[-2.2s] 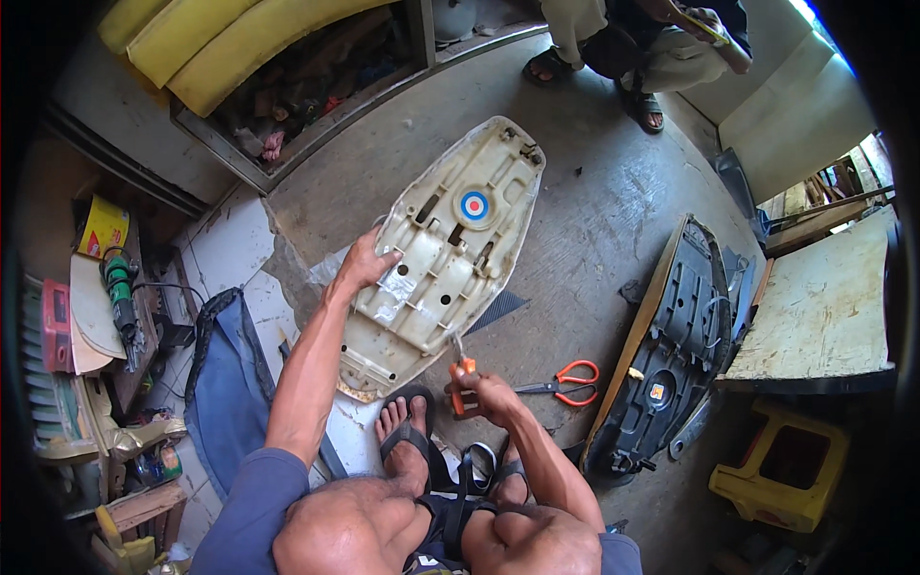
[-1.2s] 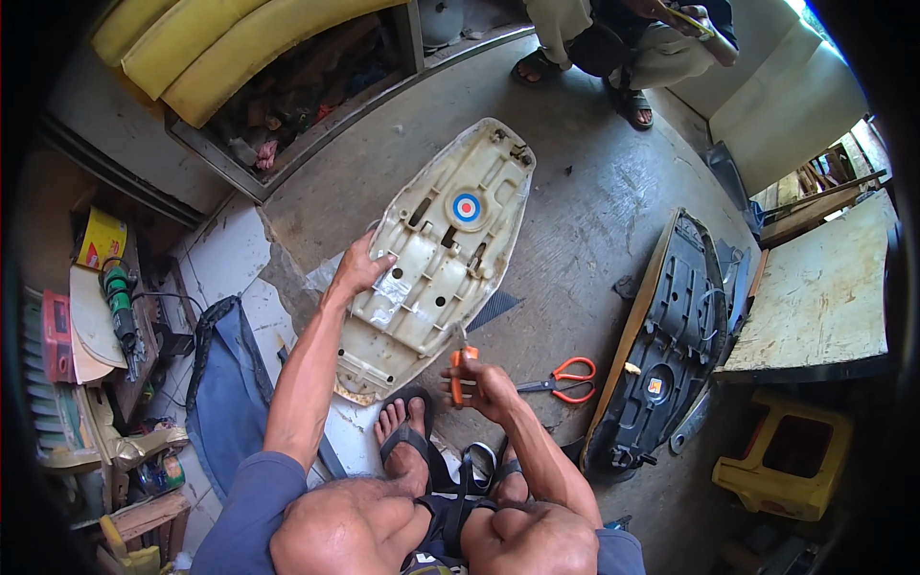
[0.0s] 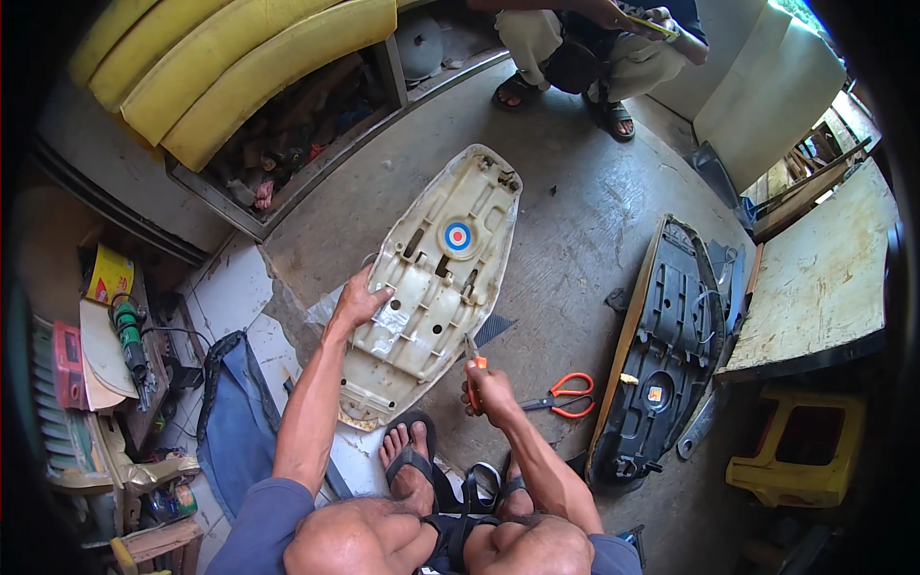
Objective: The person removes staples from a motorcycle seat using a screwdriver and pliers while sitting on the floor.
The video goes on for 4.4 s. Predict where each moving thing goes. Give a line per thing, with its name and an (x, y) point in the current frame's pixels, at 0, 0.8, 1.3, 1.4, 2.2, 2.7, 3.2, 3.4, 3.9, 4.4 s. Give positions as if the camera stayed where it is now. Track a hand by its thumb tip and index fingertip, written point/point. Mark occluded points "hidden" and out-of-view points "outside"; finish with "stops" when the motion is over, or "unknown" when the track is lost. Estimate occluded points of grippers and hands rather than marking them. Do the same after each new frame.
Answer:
cream plastic motorcycle seat base: (428, 287) (428, 290) (428, 286) (428, 288) (434, 287) (435, 285) (431, 308) stops
orange-handled pliers: (476, 368) (477, 365) (483, 354) (481, 352) (494, 342) (504, 336) (509, 356) (504, 362) (492, 368) (486, 357)
left hand: (393, 290)/(385, 265) (388, 295)/(381, 268) (388, 292)/(380, 267) (389, 293)/(381, 268) (397, 293)/(389, 266) (395, 292)/(387, 266) (377, 319)/(370, 288) (377, 321)/(367, 291) stops
right hand: (474, 365)/(472, 374) (472, 362)/(467, 374) (485, 348)/(472, 366) (493, 342)/(471, 357) (489, 347)/(488, 352) (499, 335)/(496, 351) (512, 370)/(515, 357) (511, 377)/(514, 368) (498, 359)/(487, 376) (486, 350)/(478, 368)

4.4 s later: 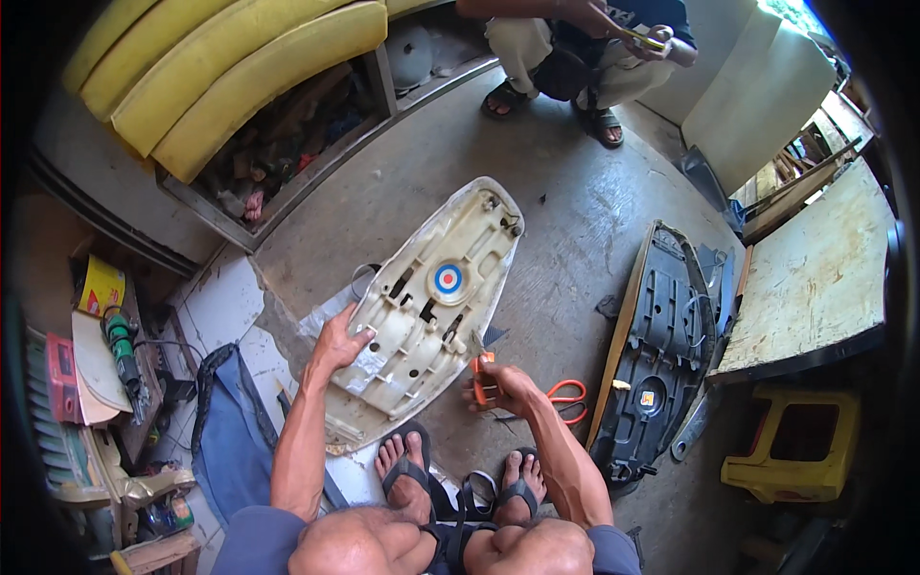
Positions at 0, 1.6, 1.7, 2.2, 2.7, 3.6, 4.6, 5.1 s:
cream plastic motorcycle seat base: (423, 315) (425, 313) (431, 313) (413, 355) stops
orange-handled pliers: (483, 365) (485, 360) (492, 356) (481, 412) (476, 421) (485, 418) (482, 418) (497, 409)
left hand: (372, 332)/(359, 303) (371, 332)/(364, 301) (377, 331)/(370, 300) (354, 351)/(348, 338) (356, 354)/(345, 348) (353, 353)/(346, 345) stops
right hand: (483, 358)/(474, 376) (491, 347)/(480, 369) (493, 345)/(483, 367) (481, 409)/(471, 419) (468, 425)/(472, 437) (492, 406)/(473, 421) (477, 425)/(489, 432) (507, 397)/(483, 415)

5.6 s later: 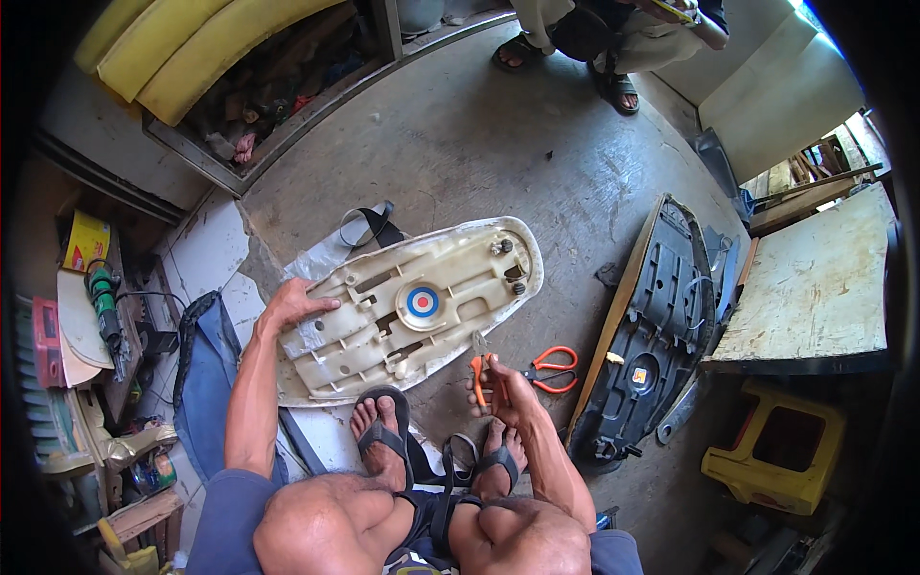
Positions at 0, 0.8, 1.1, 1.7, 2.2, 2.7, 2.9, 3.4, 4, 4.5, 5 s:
cream plastic motorcycle seat base: (400, 312) (400, 313) (398, 312) (398, 308) (398, 306) (396, 305) (403, 305) (405, 306) (404, 305) (400, 259) (403, 253)
orange-handled pliers: (482, 367) (493, 360) (507, 343) (507, 343) (508, 331) (510, 330) (519, 331) (530, 324) (549, 323) (544, 348) (567, 350)
left hand: (335, 307)/(329, 294) (336, 302)/(329, 288) (338, 300)/(329, 285) (336, 294)/(321, 276) (334, 289)/(310, 267) (337, 287)/(318, 269) (342, 288)/(325, 270) (341, 289)/(325, 270) (340, 280)/(325, 262) (409, 315)/(409, 325) (361, 277)/(364, 260)
right hand: (488, 358)/(473, 374) (484, 363)/(490, 370) (510, 338)/(496, 352) (495, 342)/(495, 353) (518, 324)/(496, 340) (514, 321)/(500, 340) (519, 324)/(509, 343) (518, 321)/(514, 338) (538, 324)/(540, 337) (540, 362)/(549, 359) (548, 372)/(567, 354)

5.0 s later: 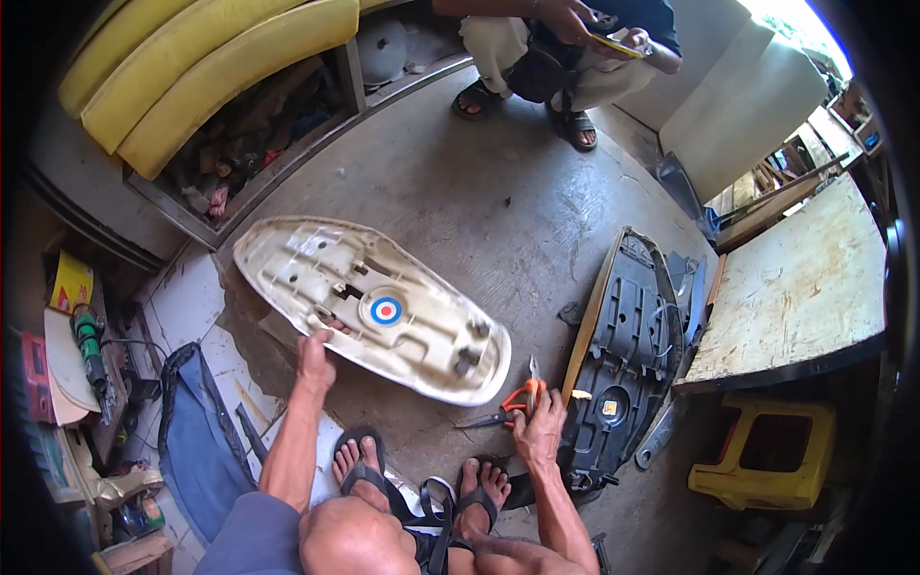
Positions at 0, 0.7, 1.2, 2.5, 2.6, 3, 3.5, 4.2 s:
orange-handled scissors: (505, 415) (497, 416) (475, 395) (474, 388) (469, 397) (467, 394) (468, 402) (460, 412)
left hand: (331, 330)/(332, 314) (318, 281)/(313, 284) (314, 291)/(307, 295) stops
right hand: (517, 412)/(535, 393) (469, 400)/(472, 396) (441, 392)/(437, 387) (436, 402)/(438, 403) (433, 407)/(436, 408) (433, 407)/(436, 410) (433, 416)/(435, 419) (429, 419)/(430, 422)

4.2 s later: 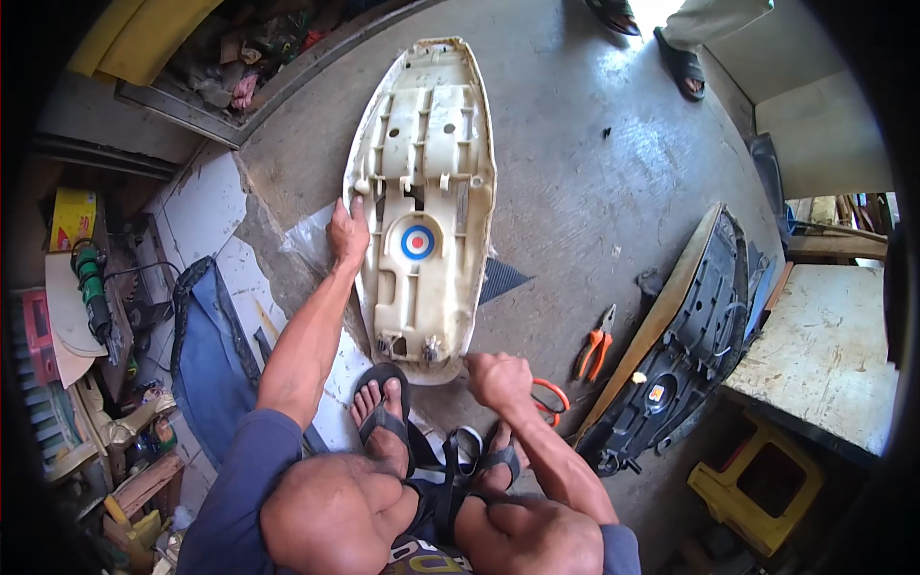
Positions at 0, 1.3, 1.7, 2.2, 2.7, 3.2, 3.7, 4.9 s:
cream plastic motorcycle seat base: (421, 210) (423, 198) (420, 201) (424, 204) (421, 202) (419, 202) (422, 201) (439, 218)
orange-handled pliers: (599, 339) (527, 361) (472, 386) (475, 378) (477, 372) (480, 359) (481, 352) (611, 294)
orange-handled scissors: (520, 387) (533, 428) (533, 428) (533, 428) (533, 428) (533, 428) (533, 428) (553, 387)
left hand: (359, 194)/(343, 197) (376, 239)/(378, 235) (369, 241)/(373, 239) (371, 246)/(377, 243) (370, 245)/(378, 244) (370, 245)/(378, 244) (370, 245)/(379, 244) (404, 285)/(387, 265)
right hand: (472, 366)/(472, 367) (519, 384)/(528, 370) (483, 390)/(461, 391) (469, 389)/(474, 393) (474, 380)/(471, 386) (470, 374)/(478, 377) (469, 366)/(475, 371) (535, 345)/(538, 339)

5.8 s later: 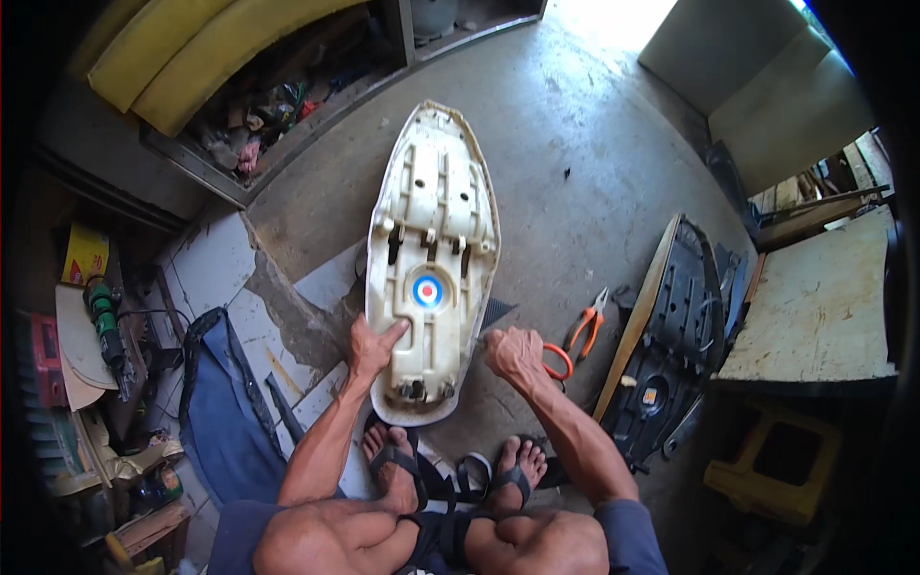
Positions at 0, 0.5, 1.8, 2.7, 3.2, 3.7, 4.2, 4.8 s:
orange-handled scissors: (528, 351) (528, 353) (541, 326) (542, 315) (546, 310) (550, 303) (551, 296) (552, 368)
right hand: (489, 342)/(491, 342) (486, 355)/(486, 354) (498, 321)/(501, 324) (502, 308)/(503, 310) (506, 301)/(505, 303) (508, 291)/(509, 292) (510, 284)/(511, 285) (573, 333)/(605, 311)

